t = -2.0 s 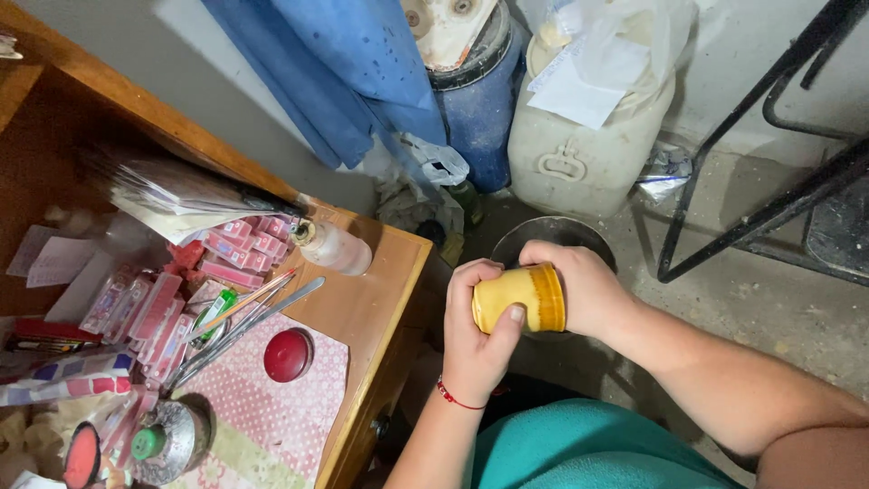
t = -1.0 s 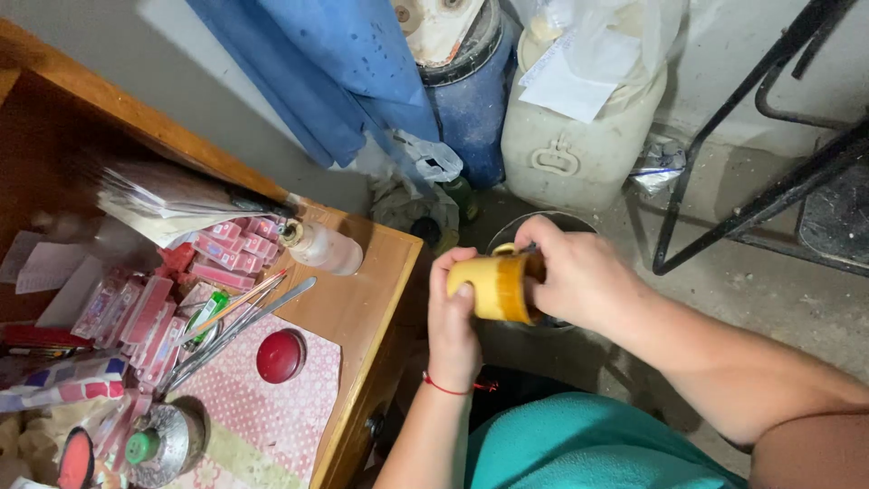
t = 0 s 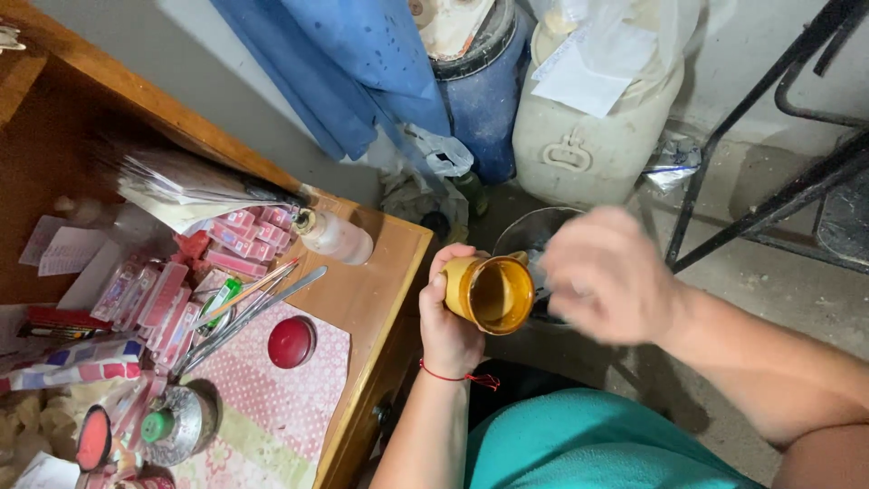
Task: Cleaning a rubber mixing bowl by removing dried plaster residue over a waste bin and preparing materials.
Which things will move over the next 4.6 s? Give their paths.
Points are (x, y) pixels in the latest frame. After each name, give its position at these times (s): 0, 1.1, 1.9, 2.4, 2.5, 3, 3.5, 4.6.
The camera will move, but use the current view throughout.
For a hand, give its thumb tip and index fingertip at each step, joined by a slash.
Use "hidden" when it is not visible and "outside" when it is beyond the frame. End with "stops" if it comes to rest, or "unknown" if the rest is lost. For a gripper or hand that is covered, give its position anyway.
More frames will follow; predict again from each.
yellow ceramic mug with amber rim: (489, 292) (535, 329) (543, 303) (531, 279) (516, 270) (483, 293) (475, 317) (510, 290)
left hand: (442, 274)/(467, 251) (519, 284)/(541, 303) (505, 276)/(533, 269) (553, 304)/(511, 259) (537, 291)/(496, 249) (432, 290)/(458, 257) (418, 295)/(467, 273) (499, 291)/(485, 244)
right hand: (548, 301)/(549, 277) (548, 369)/(513, 350) (547, 343)/(532, 337) (572, 279)/(544, 261) (590, 259)/(554, 236) (581, 243)/(570, 225) (568, 243)/(584, 252) (570, 287)/(531, 248)

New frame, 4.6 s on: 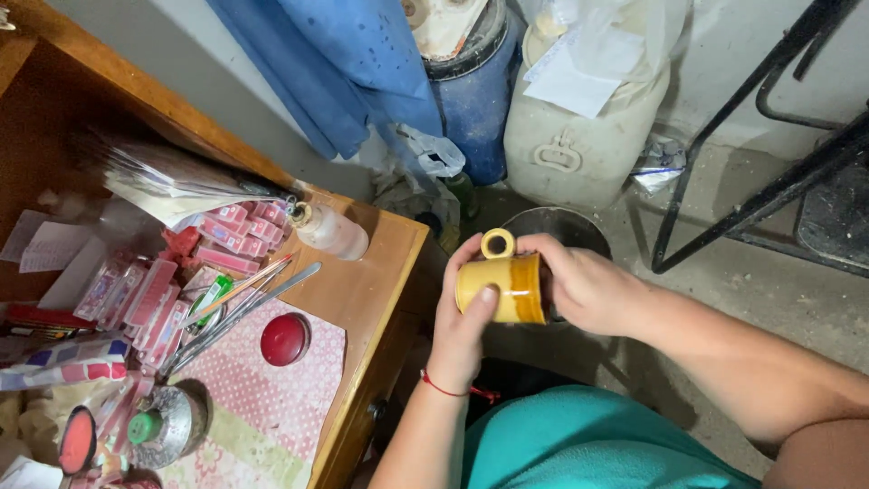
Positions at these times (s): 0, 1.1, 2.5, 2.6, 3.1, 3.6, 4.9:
yellow ceramic mug with amber rim: (504, 288) (476, 288) (521, 308) (520, 312) (533, 288) (480, 293) (483, 289)
left hand: (493, 287)/(479, 241) (431, 270)/(459, 257) (475, 273)/(520, 269) (509, 284)/(518, 283) (552, 309)/(520, 262) (430, 280)/(466, 256) (438, 263)/(473, 257)
right hand: (562, 285)/(524, 246) (539, 231)/(572, 242) (536, 354)/(513, 324) (531, 355)/(516, 332) (567, 286)/(535, 263) (577, 236)/(574, 226) (508, 259)/(481, 233)

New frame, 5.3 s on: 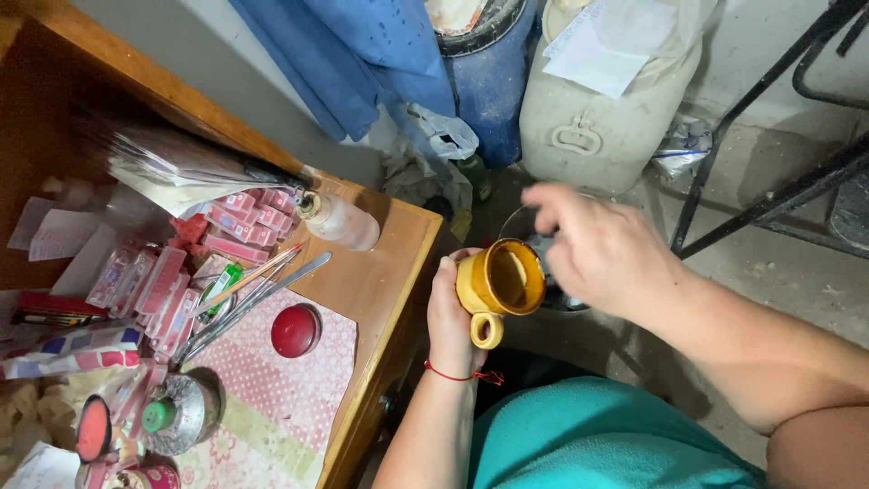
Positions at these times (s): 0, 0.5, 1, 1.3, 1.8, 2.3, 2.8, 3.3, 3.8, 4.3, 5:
yellow ceramic mug with amber rim: (500, 280) (486, 285) (492, 295) (494, 286) (479, 296) (486, 305) (517, 325) (530, 306) (523, 306) (546, 312) (475, 328)
left hand: (447, 258)/(478, 254) (434, 267)/(461, 251) (445, 265)/(490, 243) (449, 269)/(475, 234) (433, 278)/(473, 248) (438, 285)/(475, 257) (516, 370)/(487, 297) (492, 297)/(512, 270) (517, 295)/(509, 275) (553, 327)/(520, 278) (409, 305)/(458, 273)
right hand: (561, 234)/(533, 192) (560, 240)/(522, 213) (568, 225)/(543, 211) (524, 289)/(529, 255) (575, 245)/(548, 213) (551, 348)/(540, 319) (539, 368)/(543, 370) (542, 348)/(542, 332) (546, 354)/(543, 341) (597, 361)/(558, 328) (596, 262)/(600, 258)

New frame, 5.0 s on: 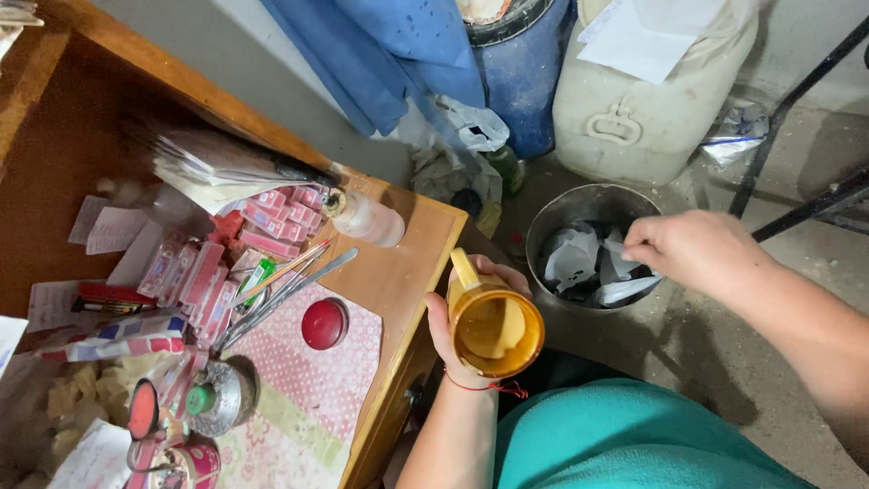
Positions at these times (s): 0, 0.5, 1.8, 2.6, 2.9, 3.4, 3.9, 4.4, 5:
yellow ceramic mug with amber rim: (494, 322) (531, 305) (499, 310) (537, 308) (536, 304) (529, 299) (461, 295) (479, 303) (503, 296)
left hand: (429, 297)/(478, 266) (492, 285)/(507, 258) (441, 294)/(470, 263) (521, 287)/(520, 267) (518, 286)/(518, 264) (505, 273)/(515, 263) (407, 313)/(421, 267) (416, 295)/(459, 258) (454, 284)/(478, 259)
right hand: (626, 256)/(631, 252) (553, 382)/(594, 330) (567, 326)/(552, 320) (553, 325)/(583, 334) (565, 327)/(608, 327) (530, 343)/(571, 352) (596, 267)/(629, 265) (581, 232)/(576, 258) (548, 268)/(517, 239)

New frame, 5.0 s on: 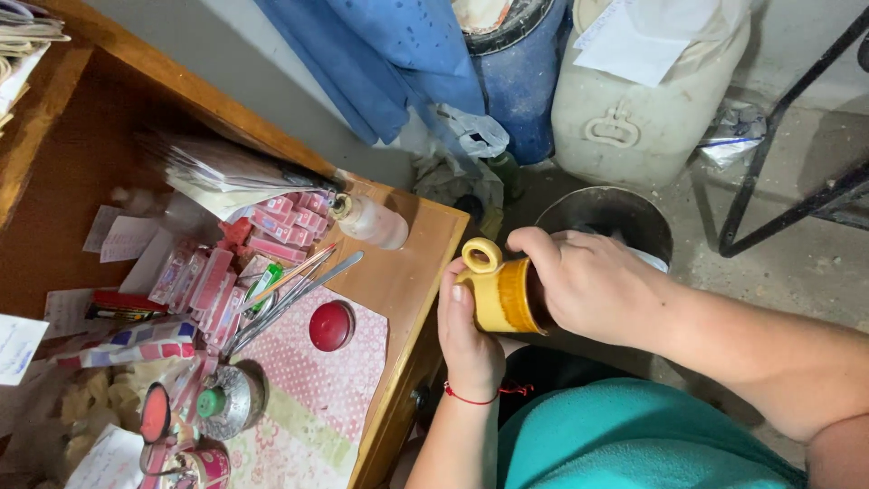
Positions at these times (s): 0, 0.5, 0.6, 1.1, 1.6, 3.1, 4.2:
yellow ceramic mug with amber rim: (505, 297) (509, 295) (506, 296) (522, 302) (499, 345) (539, 309) (488, 320)
left hand: (457, 287)/(479, 263) (464, 291)/(479, 261) (465, 296)/(472, 262) (439, 278)/(499, 262) (445, 287)/(509, 290) (501, 279)/(520, 273) (434, 287)/(477, 276)
right hand: (548, 269)/(517, 242) (539, 290)/(536, 258) (560, 270)/(531, 251) (541, 274)/(534, 257) (616, 219)/(606, 244) (546, 372)/(582, 339) (600, 257)/(627, 256)

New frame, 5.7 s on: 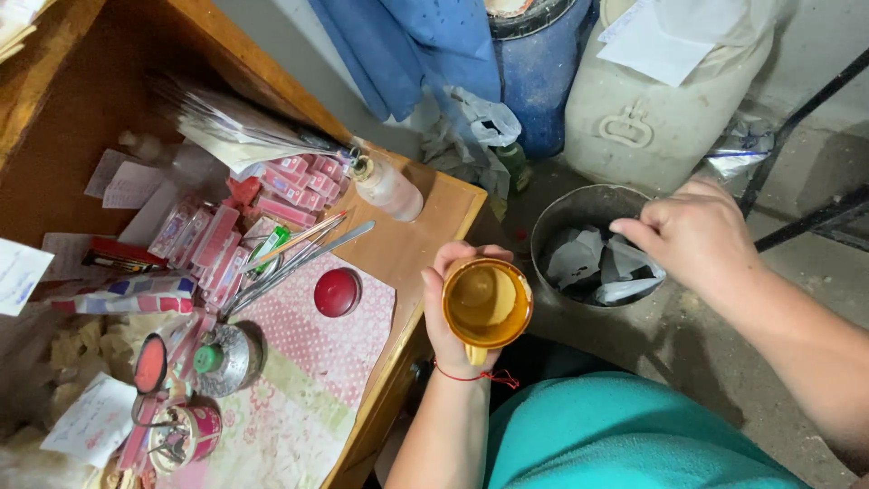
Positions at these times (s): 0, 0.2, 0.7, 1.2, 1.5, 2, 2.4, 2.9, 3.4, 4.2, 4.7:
yellow ceramic mug with amber rim: (486, 300) (488, 291) (535, 305) (423, 485) outside outside (257, 419) (276, 384) (271, 378) (271, 378) (259, 397)
left hand: (427, 274)/(469, 257) (429, 267)/(473, 253) (505, 274)/(512, 258) (389, 437)/(407, 411) outside outside outside unknown
right hand: (614, 227)/(652, 241) (622, 237)/(627, 184) (564, 262)/(525, 237) (567, 321)/(537, 263) outside/(339, 476) outside/(205, 431) (291, 417)/(244, 345) (307, 382)/(262, 317) outside outside/(221, 487) (240, 475)/(193, 394)

